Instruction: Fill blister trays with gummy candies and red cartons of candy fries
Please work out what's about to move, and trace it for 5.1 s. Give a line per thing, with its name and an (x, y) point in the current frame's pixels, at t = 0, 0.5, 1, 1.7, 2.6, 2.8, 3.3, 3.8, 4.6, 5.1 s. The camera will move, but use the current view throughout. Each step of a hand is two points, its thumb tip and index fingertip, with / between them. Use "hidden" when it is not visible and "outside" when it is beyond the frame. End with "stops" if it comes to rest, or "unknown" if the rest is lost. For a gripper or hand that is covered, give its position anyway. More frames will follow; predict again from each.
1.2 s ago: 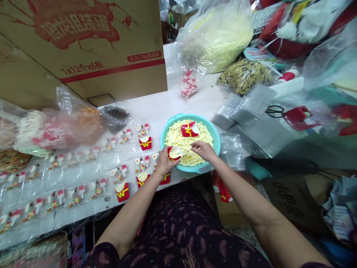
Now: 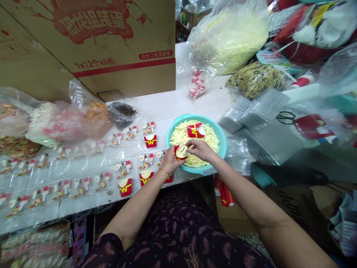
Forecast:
red fries carton: (180, 153) (182, 152) (179, 154) (136, 146) stops
red fries carton: hidden hidden hidden hidden hidden hidden hidden (197, 130) (167, 160) (166, 161)
left hand: (186, 161)/(179, 147) (189, 161)/(180, 146) (186, 159)/(181, 149) (135, 163)/(130, 156) (137, 161)/(136, 154) (138, 161)/(136, 153) (141, 150)/(141, 144) (140, 148)/(140, 141) (172, 166)/(163, 150) (173, 167)/(165, 151)
right hand: (186, 151)/(184, 148) (188, 149)/(182, 144) (182, 153)/(178, 154) (134, 145)/(136, 147) (142, 142)/(139, 142) (179, 140)/(179, 139) (199, 153)/(199, 151) (199, 131)/(199, 133) (197, 137)/(196, 135) (190, 149)/(187, 142)

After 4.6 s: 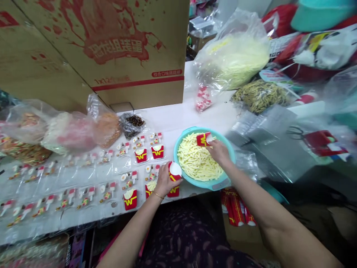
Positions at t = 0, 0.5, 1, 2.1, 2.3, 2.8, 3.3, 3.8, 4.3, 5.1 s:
red fries carton: (175, 172) (175, 173) (185, 168) (193, 163) (194, 165) (185, 164) (184, 165) (188, 164) (188, 164) (189, 168)
left hand: (180, 179)/(171, 162) (181, 181)/(173, 163) (189, 177)/(182, 158) (197, 172)/(191, 156) (198, 171)/(193, 157) (189, 171)/(183, 157) (188, 172)/(181, 157) (191, 171)/(186, 157) (192, 170)/(187, 156) unknown
right hand: (205, 150)/(204, 147) (198, 161)/(195, 154) (204, 162)/(202, 157) (197, 164)/(198, 166) (196, 166)/(198, 171) (202, 165)/(199, 165) (198, 157)/(195, 154) (197, 162)/(192, 159) (191, 165)/(188, 169) (194, 165)/(190, 165)

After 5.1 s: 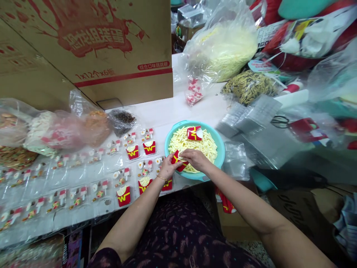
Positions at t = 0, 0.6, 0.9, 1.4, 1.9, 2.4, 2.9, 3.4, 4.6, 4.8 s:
red fries carton: (178, 161) (179, 164) (177, 165) (178, 165) (171, 166) (130, 176) (112, 162) stops
red fries carton: (195, 133) (195, 133) (195, 133) (195, 133) (195, 133) (195, 133) (195, 133) (195, 133) (166, 162) (166, 163)
right hand: (184, 158)/(180, 158) (187, 157)/(182, 154) (194, 147)/(190, 147) (181, 162)/(177, 165) (175, 161)/(169, 161) (130, 175)/(132, 178) (110, 158)/(112, 160) (123, 156)/(120, 156) (184, 157)/(183, 148) (186, 154)/(183, 149)

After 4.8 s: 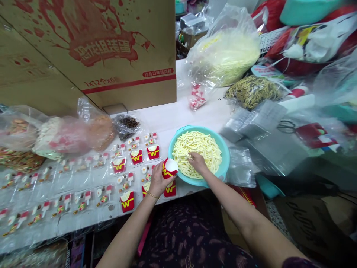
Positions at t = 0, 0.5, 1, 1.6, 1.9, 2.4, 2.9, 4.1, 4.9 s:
red fries carton: (170, 168) (180, 163) (182, 162) (174, 167) (172, 164) (180, 161) (182, 162) (180, 161) (180, 168)
left hand: (174, 175)/(166, 160) (182, 171)/(177, 155) (185, 170)/(181, 156) (176, 175)/(171, 160) (174, 172)/(169, 158) (183, 167)/(179, 154) (186, 168)/(180, 156) (182, 169)/(178, 156) (183, 167)/(178, 161)
right hand: (189, 159)/(187, 154) (187, 162)/(184, 154) (187, 163)/(183, 162) (182, 153)/(179, 148) (190, 150)/(188, 149) (186, 160)/(181, 159) (187, 161)/(184, 161) (188, 161)/(186, 159) (195, 166)/(188, 166)

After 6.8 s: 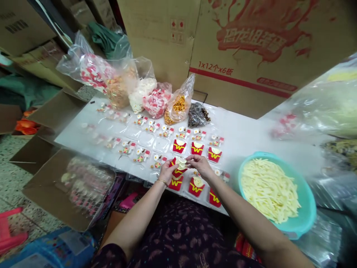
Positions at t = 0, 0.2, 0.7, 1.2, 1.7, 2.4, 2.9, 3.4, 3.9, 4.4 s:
red fries carton: (178, 167) (175, 165) (165, 160) (160, 156) (159, 155) (162, 144) stops
left hand: (180, 164)/(177, 159) (174, 161)/(172, 157) (163, 157)/(161, 154) (158, 153)/(156, 150) (156, 148)/(157, 146) (161, 155)/(162, 151) (160, 152)/(161, 146) (163, 152)/(163, 146) (176, 161)/(176, 156) (234, 188)/(236, 179)
right hand: (187, 162)/(186, 160) (178, 159)/(178, 158) (188, 144)/(184, 141) (176, 143)/(173, 142) (158, 155)/(157, 155) (161, 141)/(161, 143) (167, 145)/(163, 144) (167, 144)/(164, 143) (242, 178)/(240, 178) outside

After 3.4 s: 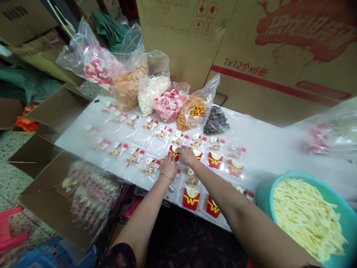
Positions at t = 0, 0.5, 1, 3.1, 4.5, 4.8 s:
long stack of red fries cartons: hidden hidden hidden outside (323, 196) (329, 202)
left hand: (176, 164)/(176, 157) (193, 177)/(192, 170) (269, 218)/(269, 206) (307, 245)/(307, 227) (322, 218)/(351, 211) (334, 222)/outside
right hand: (181, 154)/(177, 152) (280, 207)/(274, 205) outside outside outside/(351, 220) outside

